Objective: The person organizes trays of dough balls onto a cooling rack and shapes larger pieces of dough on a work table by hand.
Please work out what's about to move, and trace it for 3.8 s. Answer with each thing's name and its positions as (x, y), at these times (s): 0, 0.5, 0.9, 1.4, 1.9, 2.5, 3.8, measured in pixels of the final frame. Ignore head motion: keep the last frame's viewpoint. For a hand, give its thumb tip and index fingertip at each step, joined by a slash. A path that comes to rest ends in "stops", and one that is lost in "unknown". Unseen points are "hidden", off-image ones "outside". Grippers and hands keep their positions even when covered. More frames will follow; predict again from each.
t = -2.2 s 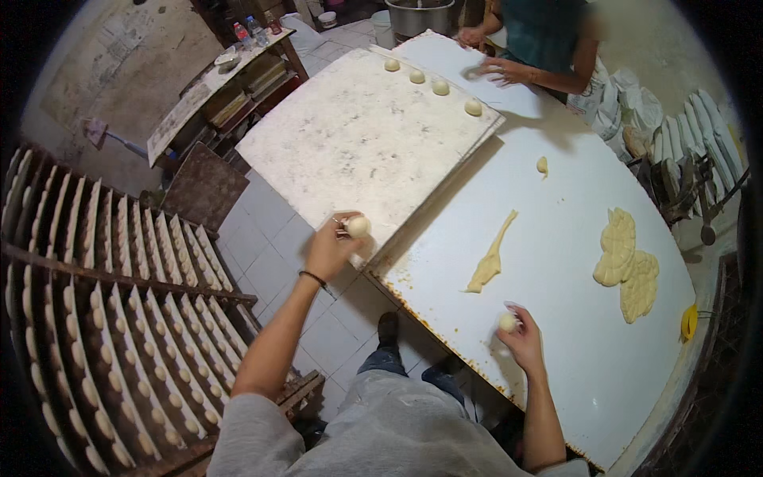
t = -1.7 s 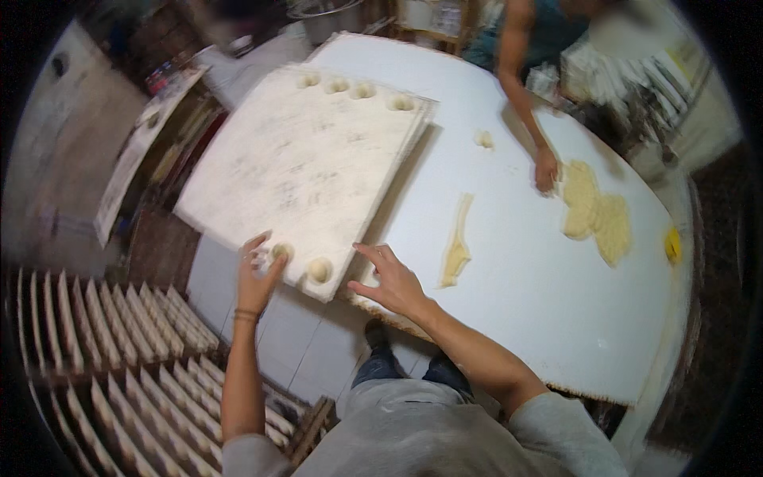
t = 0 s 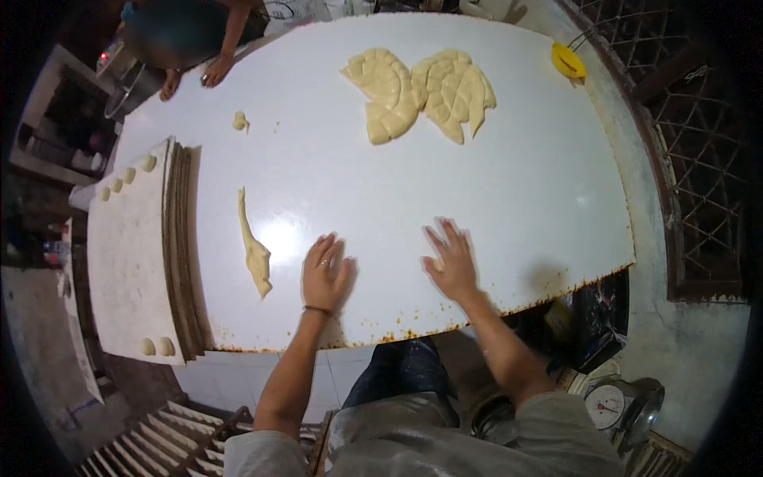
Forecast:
left hand: (352, 283)/(350, 265) (332, 306)/(336, 293) (342, 268)/(343, 254) (356, 299)/(357, 288) (342, 279)/(339, 271) (340, 302)/(338, 293) (337, 297)/(317, 278)
right hand: (428, 277)/(425, 253) (450, 287)/(449, 272) (441, 255)/(445, 236) (424, 294)/(422, 278) (450, 267)/(454, 254) (452, 291)/(454, 276) (447, 291)/(451, 258)

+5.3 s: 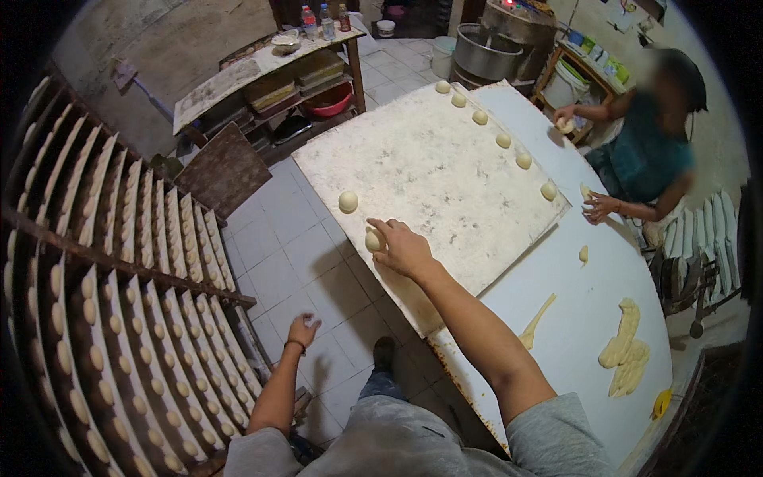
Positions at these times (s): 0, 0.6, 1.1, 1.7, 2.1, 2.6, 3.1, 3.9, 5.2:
round dough ball: (374, 240) (406, 246) stops
round dough ball: hidden hidden hidden (596, 445) (558, 449) (554, 457) (549, 463) hidden hidden
left hand: (321, 321)/(311, 313) (411, 388)/(409, 388) (432, 423)/(424, 421) (478, 434)/(474, 429) (557, 448)/(558, 437) (520, 440)/(529, 437) (533, 414)/(538, 409) (548, 412)/(553, 407) (539, 407)/(542, 401)
right hand: (375, 250)/(373, 217) (591, 434)/(592, 432) (647, 394)/(641, 396) (601, 445)/(598, 449) (565, 453)/(565, 445) (530, 455)/(538, 448) (550, 457)/(557, 452) (552, 441)/(562, 437) (551, 448)/(556, 445)

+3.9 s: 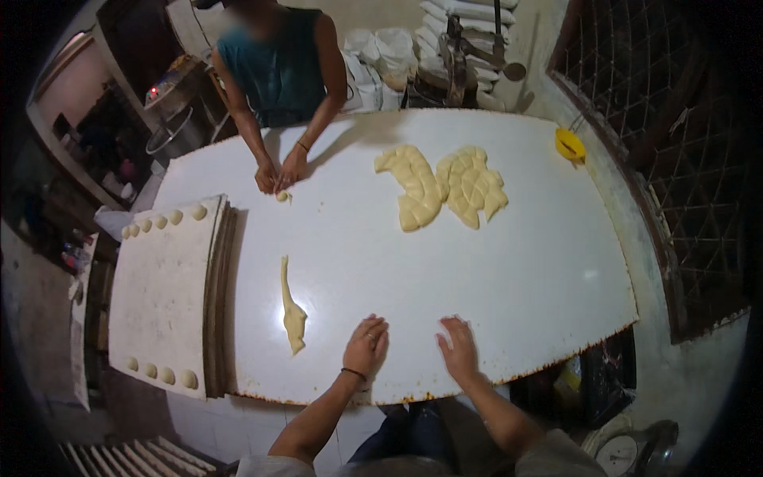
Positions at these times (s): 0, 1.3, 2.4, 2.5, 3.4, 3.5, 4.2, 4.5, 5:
round dough ball: hidden hidden (208, 333) (146, 331) (119, 360) stops
left hand: (385, 334)/(384, 326) (368, 343)/(363, 337) (115, 355)/(105, 357) (135, 381)/(136, 383) (308, 432)/(312, 433) (346, 432)/(349, 434) (350, 423)/(349, 423) (350, 407)/(345, 407) (418, 328)/(417, 322)
right hand: (439, 339)/(444, 325) (456, 340)/(456, 331) (201, 346)/(201, 329) (144, 343)/(139, 328) (483, 290)/(484, 283) (513, 275)/(516, 268) (518, 162)/(526, 164) (470, 158)/(477, 157) (442, 328)/(442, 320)

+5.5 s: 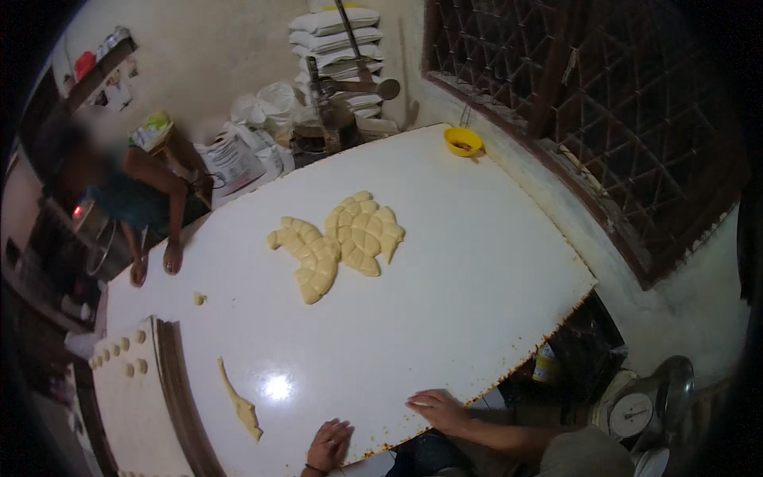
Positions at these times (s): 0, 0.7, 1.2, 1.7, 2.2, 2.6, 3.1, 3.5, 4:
round dough ball: hidden hidden hidden hidden hidden (324, 437) (156, 448) stops
round dough ball: (416, 404) (417, 405) hidden hidden hidden (424, 379) (220, 423) (168, 448) (168, 448)
left hand: (348, 436)/(351, 425) (350, 432)/(350, 422) (342, 398)/(338, 391) (349, 417)/(346, 410) (328, 409)/(324, 408) (315, 430)/(317, 422) (167, 446)/(155, 439) outside outside
right hand: (415, 411)/(408, 401) (418, 408)/(412, 395) (413, 368)/(412, 356) (408, 396)/(404, 386) (405, 377)/(402, 369) (421, 369)/(420, 364) (224, 431)/(222, 416) (181, 445)/(170, 421) (447, 280)/(453, 274)

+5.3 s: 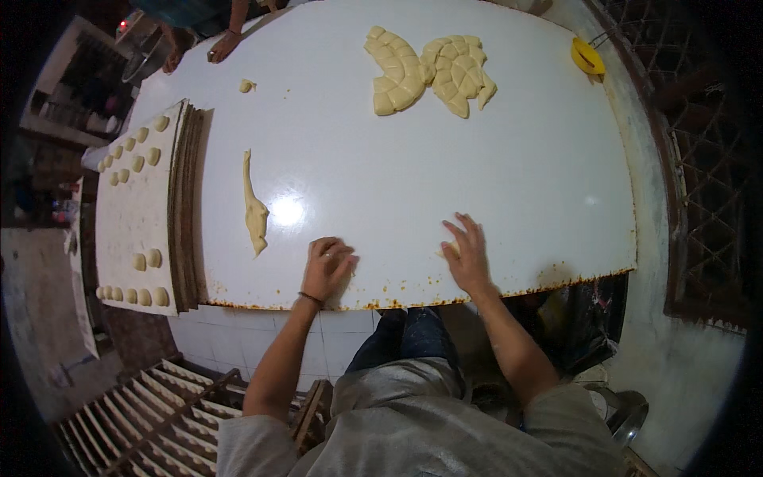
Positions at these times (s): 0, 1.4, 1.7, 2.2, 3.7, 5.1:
round dough ball: hidden hidden hidden hidden (133, 264) (114, 261)
round dough ball: hidden hidden hidden (457, 266) (369, 249) (126, 260)
left hand: (346, 269)/(345, 257) (374, 226)/(373, 213) (380, 237)/(379, 226) (364, 258)/(364, 250) (144, 261)/(139, 256) (313, 351)/(318, 350)
right hand: (451, 248)/(452, 229) (441, 225)/(446, 207) (432, 233)/(434, 219) (445, 258)/(445, 242) (358, 243)/(362, 237) (499, 140)/(507, 138)

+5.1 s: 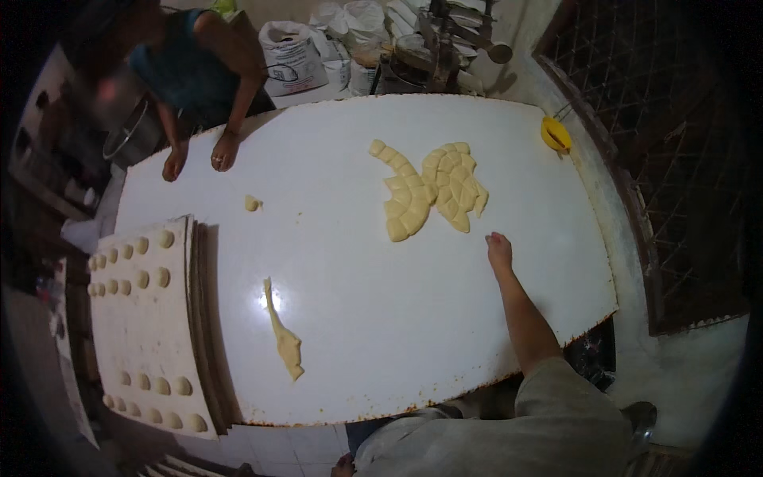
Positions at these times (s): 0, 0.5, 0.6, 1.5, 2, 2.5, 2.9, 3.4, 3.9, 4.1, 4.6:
small dough piece: hidden hidden hidden (382, 365) (361, 374) hidden hidden hidden hidden hidden (360, 378)
small dough piece: (479, 198) (461, 210) (481, 237) (437, 372) (459, 351) hidden hidden hidden (466, 358) (469, 355) (475, 346)
left hand: (342, 453)/(344, 450) (365, 439)/(363, 435) (384, 432)/(380, 426) (387, 372)/(373, 365) (368, 372)/(363, 359) (386, 362)/(387, 348) (380, 372)/(380, 366) (374, 351)/(370, 343) (378, 374)/(378, 367) (373, 344)/(369, 337) (371, 368)/(368, 362)
right hand: (475, 237)/(481, 233) (466, 203)/(474, 198) (487, 229)/(493, 222) (430, 358)/(427, 345) (450, 348)/(450, 332) (433, 353)/(433, 339) (448, 359)/(446, 347) (446, 335)/(447, 322) (459, 352)/(458, 340) (449, 332)/(450, 319) (466, 344)/(464, 336)

